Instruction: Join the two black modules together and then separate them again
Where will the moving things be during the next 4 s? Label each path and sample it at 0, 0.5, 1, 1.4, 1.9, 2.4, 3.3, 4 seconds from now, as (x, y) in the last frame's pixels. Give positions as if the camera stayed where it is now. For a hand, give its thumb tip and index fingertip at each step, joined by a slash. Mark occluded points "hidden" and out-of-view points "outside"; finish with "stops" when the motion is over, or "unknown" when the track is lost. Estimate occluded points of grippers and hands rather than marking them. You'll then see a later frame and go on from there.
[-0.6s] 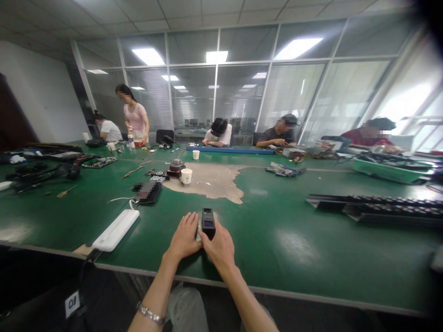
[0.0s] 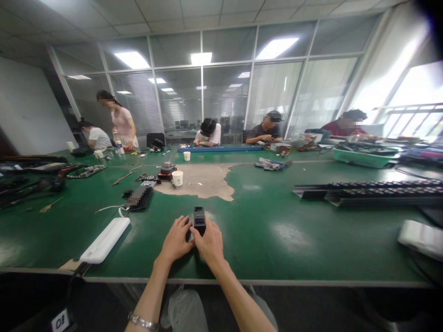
black hollow module housing: (199, 220) (223, 220) (223, 222) (221, 222) (201, 214) (198, 218) (210, 220) (219, 222)
right hand: (196, 226)/(200, 220) (220, 226)/(224, 218) (218, 231)/(231, 217) (220, 230)/(224, 220) (198, 221)/(202, 217) (195, 226)/(200, 220) unknown

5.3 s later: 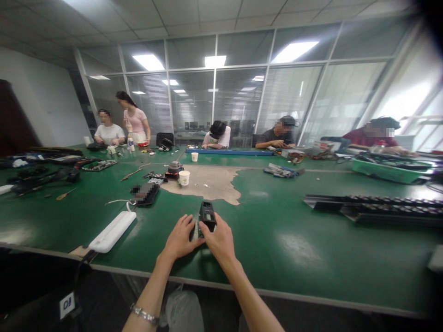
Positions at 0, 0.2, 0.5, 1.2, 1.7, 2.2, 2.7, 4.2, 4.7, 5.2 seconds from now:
black hollow module housing: (207, 215) (205, 216) (203, 220) (203, 224) (224, 220) (226, 223) (226, 225) (203, 223) (221, 216) (224, 221)
right hand: (204, 222)/(209, 216) (200, 222)/(206, 218) (200, 227)/(206, 221) (201, 233)/(203, 223) (220, 227)/(226, 217) (223, 232)/(230, 222) (222, 233)/(232, 222) (197, 232)/(210, 221) (217, 223)/(222, 215) unknown

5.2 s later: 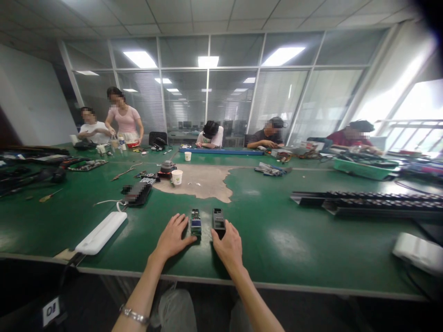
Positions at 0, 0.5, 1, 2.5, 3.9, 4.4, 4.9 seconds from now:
black hollow module housing: (215, 218) (218, 223) (200, 212) (213, 213) (201, 214) (194, 218) (195, 221)
left hand: (196, 238)/(190, 218) (196, 237)/(192, 220) (195, 238)/(189, 217) (196, 239)/(190, 218) (195, 237)/(189, 218) (192, 238)/(186, 212) (187, 237)/(190, 219)

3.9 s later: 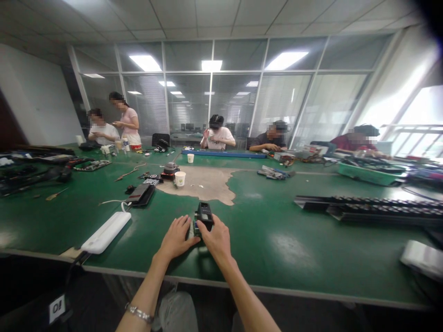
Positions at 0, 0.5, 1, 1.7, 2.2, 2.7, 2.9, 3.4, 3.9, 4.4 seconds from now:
black hollow module housing: (205, 216) (198, 220) (199, 223) (211, 211) (221, 226) (222, 226) (221, 226) (202, 216) (198, 224) (199, 224)
right hand: (202, 221)/(206, 217) (195, 226)/(201, 222) (194, 231)/(202, 222) (207, 220)/(212, 213) (217, 232)/(225, 224) (216, 235)/(230, 223) (218, 233)/(224, 224) (198, 222)/(202, 217) (194, 232)/(206, 219) (195, 232)/(201, 222)

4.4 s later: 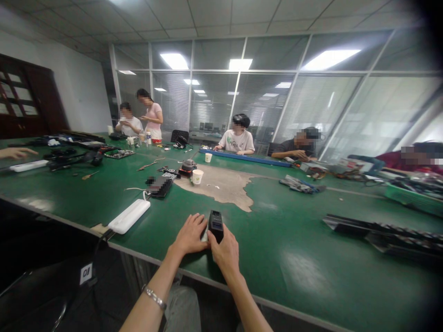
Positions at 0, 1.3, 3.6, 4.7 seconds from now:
black hollow module housing: (216, 225) (237, 231) hidden (227, 220)
right hand: (212, 232)/(218, 223) (233, 241)/(246, 231) unknown

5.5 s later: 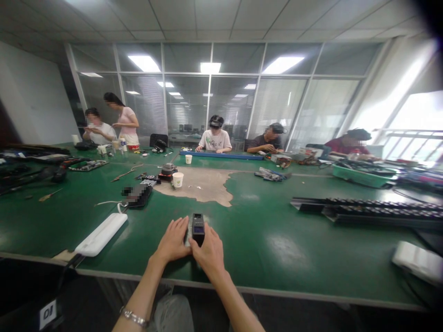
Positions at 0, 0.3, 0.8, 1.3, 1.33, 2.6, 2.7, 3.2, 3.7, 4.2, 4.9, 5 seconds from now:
black hollow module housing: (198, 228) (198, 228) (217, 223) (220, 229) (220, 229) (197, 225) (198, 227) (197, 227) (221, 228) (220, 230) (204, 219) (202, 219)
left hand: (189, 246)/(190, 218) (189, 245)/(191, 221) (198, 245)/(193, 222) unknown
right hand: (194, 238)/(204, 223) (194, 238)/(204, 225) (213, 229)/(218, 220) (216, 238)/(228, 227) (216, 239)/(229, 227) (194, 230)/(199, 221) (194, 233)/(202, 221) (194, 233)/(198, 225) (219, 234)/(223, 225) (217, 239)/(230, 226) (203, 225)/(206, 217) (198, 225)/(202, 219)

